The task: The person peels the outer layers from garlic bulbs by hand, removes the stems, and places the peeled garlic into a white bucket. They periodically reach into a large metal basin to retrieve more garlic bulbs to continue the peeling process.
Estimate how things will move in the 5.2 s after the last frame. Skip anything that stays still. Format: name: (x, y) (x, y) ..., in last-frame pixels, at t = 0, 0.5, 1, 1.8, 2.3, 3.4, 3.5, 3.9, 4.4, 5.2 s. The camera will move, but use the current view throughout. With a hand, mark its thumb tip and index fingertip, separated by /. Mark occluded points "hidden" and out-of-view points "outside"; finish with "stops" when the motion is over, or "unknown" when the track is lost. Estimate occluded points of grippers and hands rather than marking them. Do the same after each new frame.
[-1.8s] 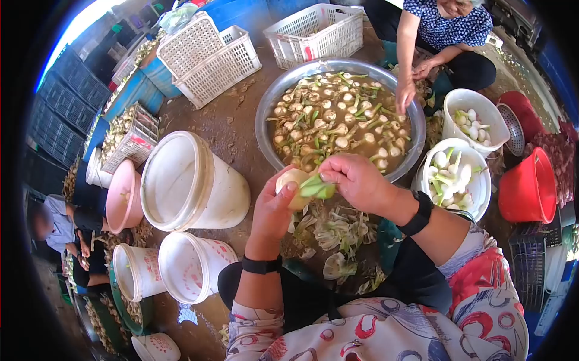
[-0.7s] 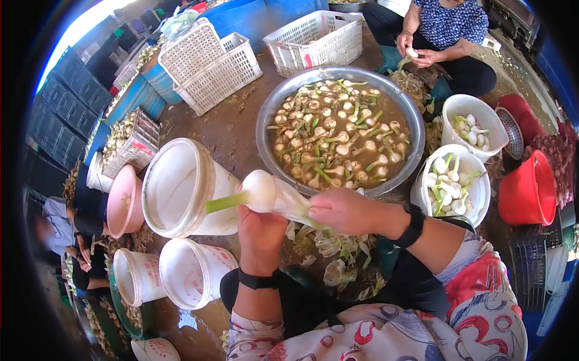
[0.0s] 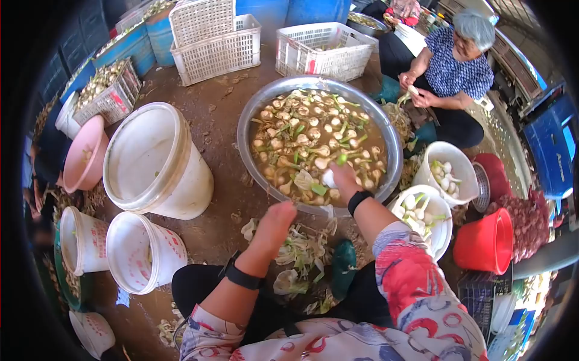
garlic bulb with green stem: (332, 178) (273, 137) (162, 161) hidden hidden hidden hidden hidden hidden hidden
garlic bulb with green stem: hidden hidden hidden (305, 180) (293, 208) (307, 220) (297, 211) (281, 188) (247, 196) hidden
left hand: (295, 211)/(295, 207) (305, 207)/(301, 204) (307, 209)/(310, 209) (300, 181)/(301, 170) (284, 211)/(281, 192) (306, 227)/(311, 200) (296, 223)/(297, 190) (279, 199)/(279, 174) (231, 182)/(247, 181) (235, 165)/(245, 162)
right hand: (327, 166)/(332, 172) (277, 119)/(273, 126) (331, 161)/(330, 159) (323, 175)/(317, 169) (320, 201)/(324, 199) (336, 186)/(338, 185) (327, 207)/(333, 207) (301, 196)/(297, 215) (294, 266)/(299, 262) (289, 179)/(298, 183)

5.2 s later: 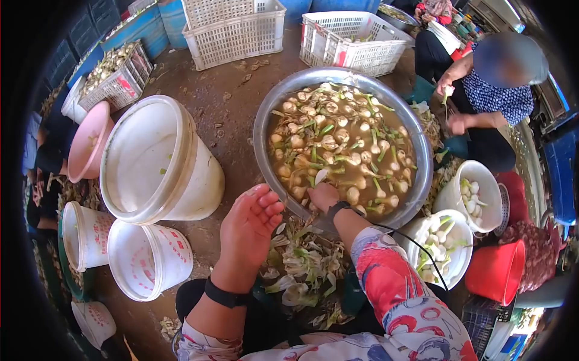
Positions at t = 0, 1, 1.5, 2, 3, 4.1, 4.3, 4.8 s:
garlic bulb with green stem: hidden (315, 217) (300, 218) (268, 210) (305, 249) (303, 239) (307, 246) (312, 259)
left hand: (250, 193)/(262, 189) (300, 236)/(308, 217) (315, 248)/(307, 221) (251, 218)/(275, 228) (325, 297)/(331, 253) (324, 276)/(317, 242) (326, 274)/(309, 243) (327, 285)/(322, 252)
right hand: (310, 188)/(319, 192) (336, 259)/(344, 253) (337, 267)/(344, 260) (348, 257)/(351, 250) (345, 255)/(346, 253) (361, 231)/(367, 232) (342, 272)/(343, 257) (338, 293)/(336, 289)

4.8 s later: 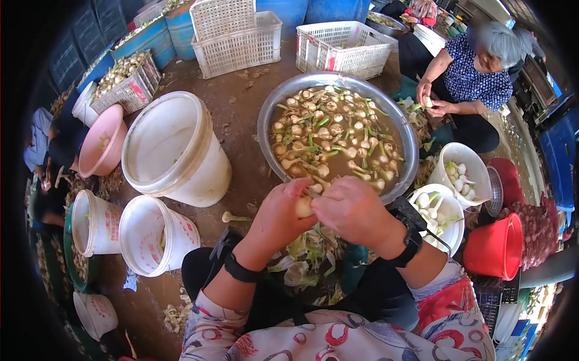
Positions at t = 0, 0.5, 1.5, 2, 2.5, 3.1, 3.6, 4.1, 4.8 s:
garlic bulb with green stem: (305, 207) (301, 198) (139, 177) (157, 235) (157, 235) hidden hidden hidden hidden
garlic bulb with green stem: (228, 217) (228, 217) (228, 217) (212, 221) (236, 204) (338, 212) (314, 212) (311, 197) (309, 221)
left hand: (316, 217)/(310, 184) (316, 211)/(293, 161) (145, 189)/(122, 174) (219, 226)/(219, 221) (244, 215)/(243, 214) (344, 227)/(329, 195) (307, 182)/(326, 202) (316, 190)/(313, 195) (307, 199)/(307, 197)
right hand: (323, 213)/(321, 208) (321, 204)/(316, 182) (332, 174)/(327, 178) (322, 196)/(316, 193) (323, 201)/(320, 199) (353, 229)/(357, 208) (353, 185)/(350, 170) (330, 208)/(327, 198) (322, 219)/(325, 217)

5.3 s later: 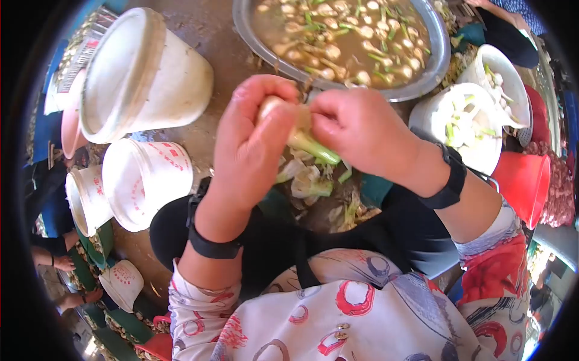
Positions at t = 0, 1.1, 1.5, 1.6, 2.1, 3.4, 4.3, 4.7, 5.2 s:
garlic bulb with green stem: (284, 120) (269, 120) (233, 96) (239, 94) (271, 119) (245, 120) (515, 42) hidden hidden
left hand: (284, 112)/(289, 96) (292, 132)/(275, 78) (215, 99)/(226, 64) (229, 98)/(230, 62) (240, 103)/(273, 80) (199, 90)/(274, 105) (163, 110)/(168, 85) (157, 230)/(162, 225) (233, 216)/(236, 215)
right hand: (317, 120)/(327, 122) (339, 46)/(325, 57) (324, 73)/(320, 64) (299, 83)/(298, 94) (337, 37)/(321, 76) (274, 119)/(274, 106) (519, 54)/(505, 53) (389, 71)/(391, 75) (341, 175)/(343, 172)

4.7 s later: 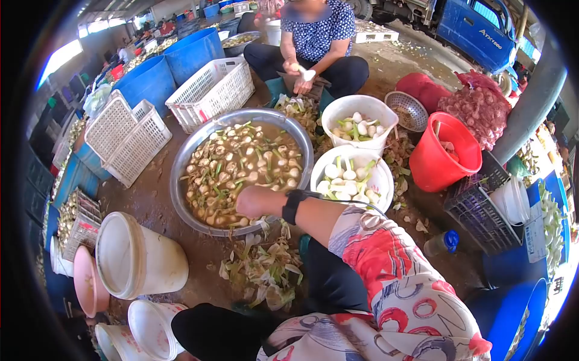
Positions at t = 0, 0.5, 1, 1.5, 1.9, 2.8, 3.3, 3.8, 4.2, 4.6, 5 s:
large garlic bulb with green stem: hidden hidden hidden hidden hidden (205, 203) (182, 241) (176, 252) (160, 249) (164, 246) (174, 249)
left hand: (173, 339)/(176, 337) (230, 335)/(233, 334) (227, 328)/(230, 327) (214, 338)/(216, 337) (157, 256)/(165, 255) (194, 218)/(188, 211) (182, 245)/(177, 231) (176, 252)/(170, 243) (149, 249)/(160, 239) (155, 244)/(166, 237) (169, 255)/(176, 240)
right hand: (244, 208)/(250, 208) (241, 275)/(244, 273) (228, 243)/(233, 241) (249, 233)/(253, 233) (238, 215)/(240, 215) (202, 193)/(197, 200) (187, 234)/(201, 245) (185, 252)/(195, 261) (199, 252)/(206, 254) (190, 249)/(192, 253) (186, 238)/(190, 239)

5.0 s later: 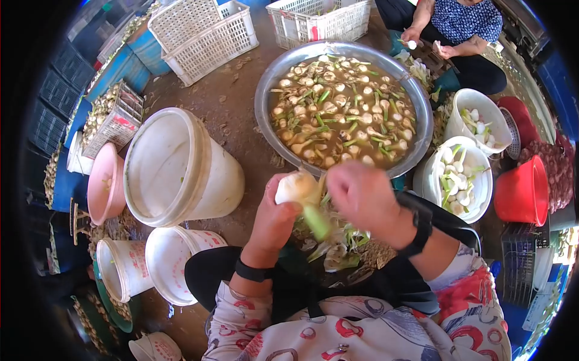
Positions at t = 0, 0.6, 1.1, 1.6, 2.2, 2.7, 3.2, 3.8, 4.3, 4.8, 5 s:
large garlic bulb with green stem: (298, 191) (300, 168) (292, 189) (293, 194) (301, 171) (301, 169) (310, 163) (317, 134) (312, 147) (349, 145) (250, 114)
left hand: (294, 201)/(299, 175) (304, 186)/(285, 152) (297, 192)/(291, 175) (289, 190)/(297, 178) (273, 180)/(270, 174) (284, 184)/(279, 182) (294, 185)/(288, 186) (265, 169)/(277, 166) (258, 164)/(263, 163) (289, 170)/(303, 174) (293, 171)/(303, 169)
right hand: (334, 182)/(336, 184) (330, 165)/(324, 188) (323, 186)/(329, 198) (352, 167)/(358, 172) (312, 192)/(317, 196) (317, 187)/(328, 187) (330, 178)/(331, 168) (336, 165)/(333, 162) (330, 150)/(326, 158) (351, 141)/(356, 140) (264, 110)/(275, 106)

